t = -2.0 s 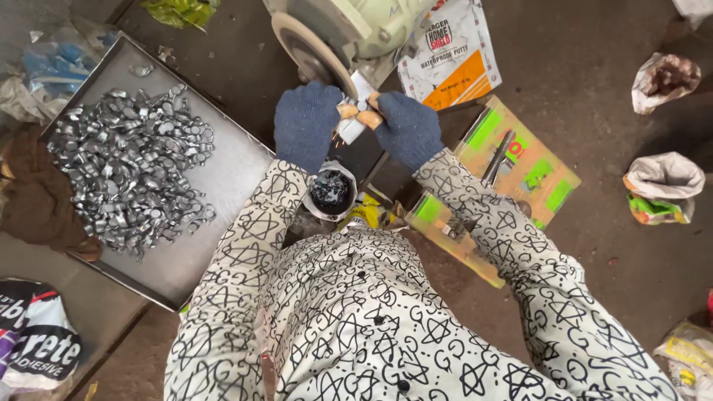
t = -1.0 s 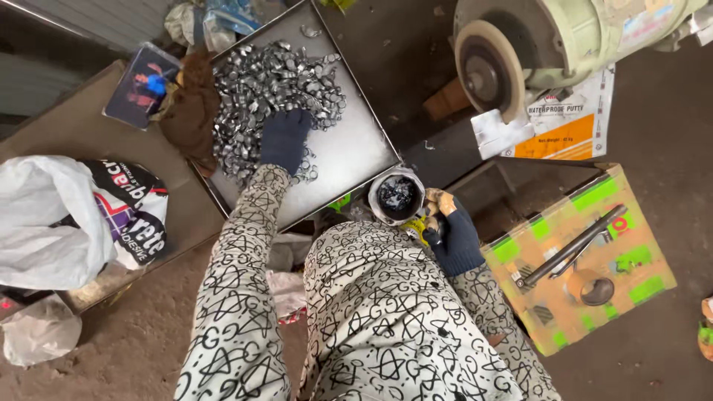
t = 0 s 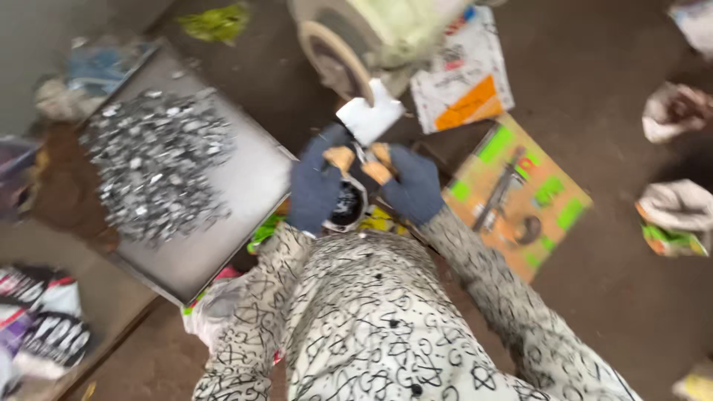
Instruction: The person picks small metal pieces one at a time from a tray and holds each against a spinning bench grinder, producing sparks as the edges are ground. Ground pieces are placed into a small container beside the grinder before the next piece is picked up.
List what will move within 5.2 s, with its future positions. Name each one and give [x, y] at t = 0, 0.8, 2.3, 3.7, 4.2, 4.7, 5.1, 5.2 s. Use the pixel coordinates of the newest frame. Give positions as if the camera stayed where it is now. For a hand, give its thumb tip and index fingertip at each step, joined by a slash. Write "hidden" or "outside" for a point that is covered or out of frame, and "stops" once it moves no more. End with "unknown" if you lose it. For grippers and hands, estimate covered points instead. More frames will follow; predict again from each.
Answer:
small shiny metal piece: [360, 154] [371, 112] hidden hidden hidden hidden hidden hidden
small shiny metal piece: hidden hidden hidden hidden [368, 115] [371, 115] [390, 168] hidden
handful of shiny metal pieces: hidden hidden hidden hidden hidden hidden [398, 187] [387, 209]
left hand: [342, 156]/[336, 139] [364, 125]/[364, 110] [359, 121]/[348, 111] [229, 177]/[221, 154] [355, 127]/[347, 108] [353, 125]/[351, 109] [377, 173]/[371, 152] [365, 193]/[351, 154]
right hand: [370, 170]/[375, 154] [385, 117]/[377, 102] [370, 128]/[382, 116] [317, 201]/[316, 191] [371, 129]/[379, 111] [376, 129]/[385, 113] [399, 146]/[393, 141] [389, 166]/[378, 169]

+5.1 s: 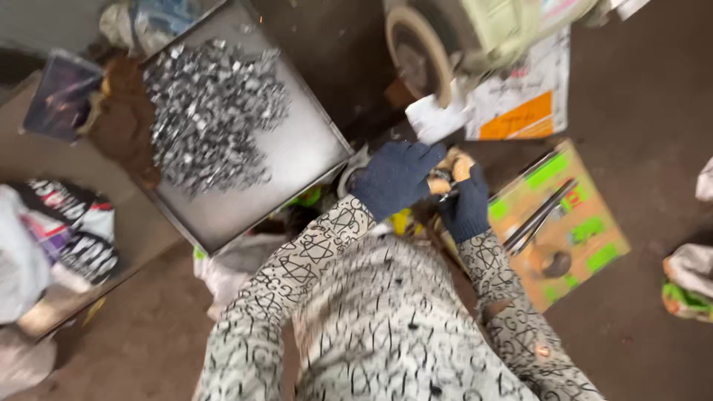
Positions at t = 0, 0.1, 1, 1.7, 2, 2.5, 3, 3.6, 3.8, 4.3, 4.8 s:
small shiny metal piece: hidden hidden [376, 152] [440, 112] [437, 112] hidden hidden hidden hidden hidden hidden
small shiny metal piece: hidden hidden hidden hidden hidden hidden hidden [408, 167] [434, 113] [432, 111] hidden
handful of shiny metal pieces: [448, 195] [429, 214] hidden hidden hidden [402, 195] hidden hidden hidden hidden [402, 216]
left hand: [432, 177]/[431, 155] [418, 195]/[414, 153] [372, 167]/[374, 158] [427, 120]/[415, 104] [416, 124]/[420, 110] [352, 161]/[346, 132] [289, 147]/[289, 127] [392, 162]/[396, 144] [418, 121]/[416, 101] [419, 120]/[420, 105] [307, 114]/[301, 97]
right hand: [460, 155]/[453, 149] [442, 172]/[428, 172] [371, 183]/[386, 160] [434, 125]/[452, 112] [455, 119]/[448, 101] [417, 169]/[402, 171] [362, 171]/[361, 161] [405, 179]/[417, 164] [433, 126]/[447, 110] [438, 118]/[444, 100] [414, 184]/[395, 183]

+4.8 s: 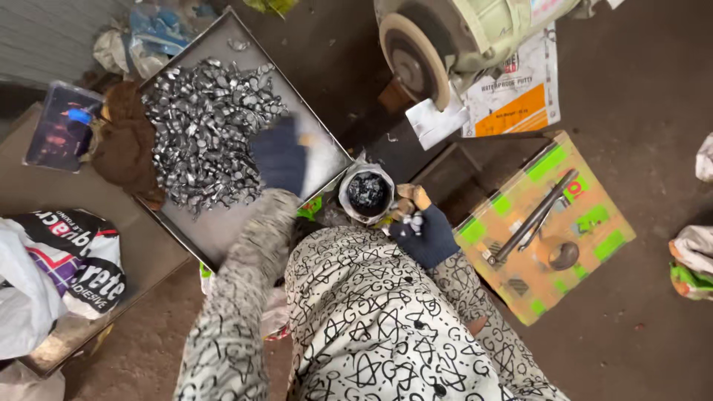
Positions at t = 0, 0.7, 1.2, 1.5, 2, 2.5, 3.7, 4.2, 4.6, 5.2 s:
small shiny metal piece: hidden hidden hidden hidden hidden [430, 144] [438, 121] [433, 117] [438, 118] hidden
handful of shiny metal pieces: [413, 223] hidden hidden hidden [382, 226] hidden hidden hidden hidden hidden
left hand: [312, 126]/[307, 110] [424, 125]/[418, 111] [425, 125]/[425, 113] [427, 171]/[419, 156] [259, 128]/[263, 114] [422, 145]/[422, 129] [421, 129]/[419, 120] [410, 129]/[416, 108] [426, 129]/[421, 120] [269, 134]/[251, 106]
right hand: [423, 190]/[404, 190] [434, 131]/[449, 123] [447, 125]/[450, 108] [452, 153]/[446, 145] [386, 197]/[375, 193] [425, 164]/[434, 142] [441, 132]/[445, 107] [436, 131]/[442, 112] [448, 125]/[449, 107] [401, 198]/[395, 194]

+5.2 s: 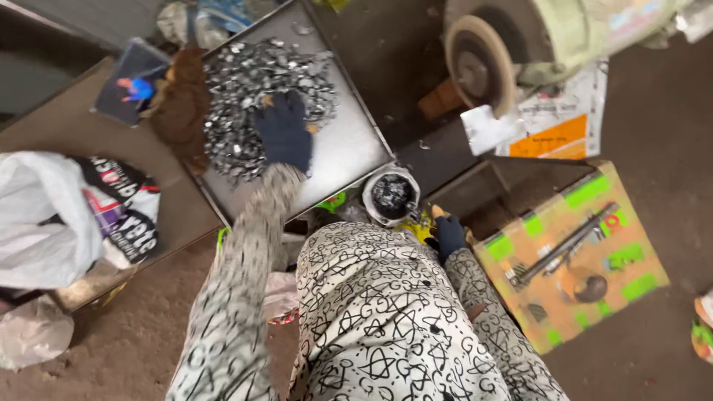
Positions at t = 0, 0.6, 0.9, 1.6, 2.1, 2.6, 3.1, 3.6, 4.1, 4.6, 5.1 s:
small shiny metal piece: hidden [401, 184] [422, 169] [483, 125] hidden hidden hidden hidden hidden hidden hidden
small shiny metal piece: hidden hidden hidden [349, 137] [407, 141] [478, 144] [492, 129] [494, 129] hidden hidden hidden
small shiny metal piece: hidden hidden hidden hidden hidden hidden hidden hidden hidden [475, 140] [485, 128]
left hand: [319, 117]/[307, 88] [387, 174]/[397, 160] [452, 148]/[459, 128] [473, 133]/[475, 123] [361, 140]/[366, 121] [457, 146]/[452, 123] [472, 131]/[461, 120] [475, 147]/[478, 139] [336, 114]/[334, 91] [455, 143]/[465, 122] [469, 133]/[462, 119]
right hand: [434, 199]/[427, 195] [403, 193]/[411, 169] [463, 164]/[479, 150] [489, 130]/[493, 114] [428, 197]/[417, 194] [461, 158]/[476, 138] [478, 141]/[496, 133] [501, 136]/[508, 129] [414, 190]/[409, 185] [481, 146]/[489, 137] [475, 140]/[496, 127]

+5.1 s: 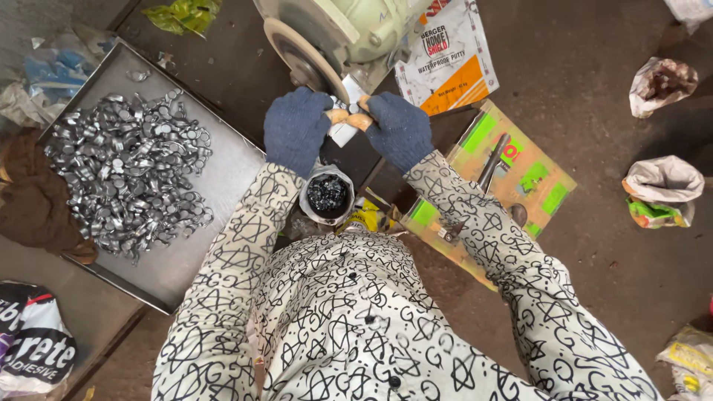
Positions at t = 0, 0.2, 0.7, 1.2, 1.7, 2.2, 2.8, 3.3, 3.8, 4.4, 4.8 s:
small shiny metal piece: hidden hidden hidden hidden [344, 124] [349, 110] [353, 110] hidden hidden hidden hidden
small shiny metal piece: hidden hidden hidden hidden hidden hidden hidden hidden [280, 164] [356, 109] [354, 109]
left hand: [342, 119]/[331, 107] [346, 115]/[330, 106] [349, 158]/[338, 142] [195, 176]/[183, 154] [328, 129]/[321, 109] [339, 120]/[334, 105] [345, 122]/[338, 104] [306, 179]/[288, 161] [273, 178]/[258, 135] [336, 114]/[326, 108] [347, 125]/[342, 111]
right hand: [348, 123]/[363, 104] [351, 124]/[360, 102] [377, 142]/[366, 139] [296, 203]/[293, 195] [339, 141]/[349, 117] [349, 126]/[359, 110] [362, 120]/[361, 101] [371, 165]/[354, 175] [300, 197]/[297, 170] [355, 124]/[366, 108] [365, 115]/[355, 96]

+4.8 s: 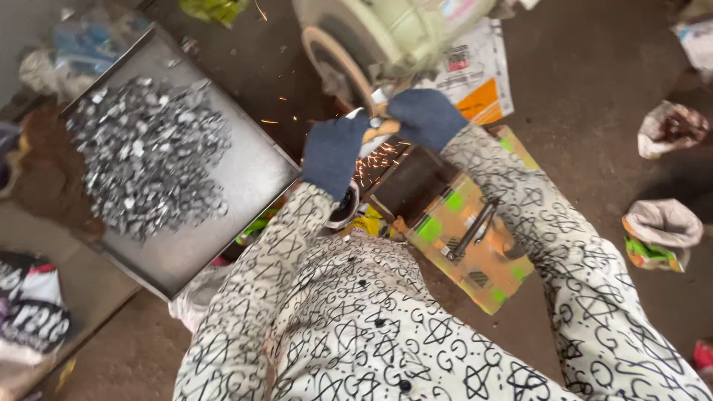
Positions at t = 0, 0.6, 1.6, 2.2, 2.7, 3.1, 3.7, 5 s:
small shiny metal piece: hidden hidden [374, 151] [376, 121] hidden hidden hidden hidden
small shiny metal piece: hidden hidden hidden hidden hidden [217, 162] [356, 160] hidden
handful of shiny metal pieces: hidden [339, 228] hidden hidden hidden [357, 217] hidden [361, 227]
left hand: [365, 137]/[362, 123] [205, 184]/[192, 169] [358, 150]/[360, 127] [361, 131]/[355, 119] [366, 186]/[360, 161] [219, 165]/[216, 155] [343, 156]/[342, 143] [260, 155]/[250, 140]
right hand: [384, 130]/[377, 111] [343, 198]/[330, 200] [370, 168]/[381, 144] [375, 137]/[384, 118] [397, 155]/[385, 163] [361, 190]/[349, 192] [351, 177]/[362, 156] [364, 199]/[353, 201]

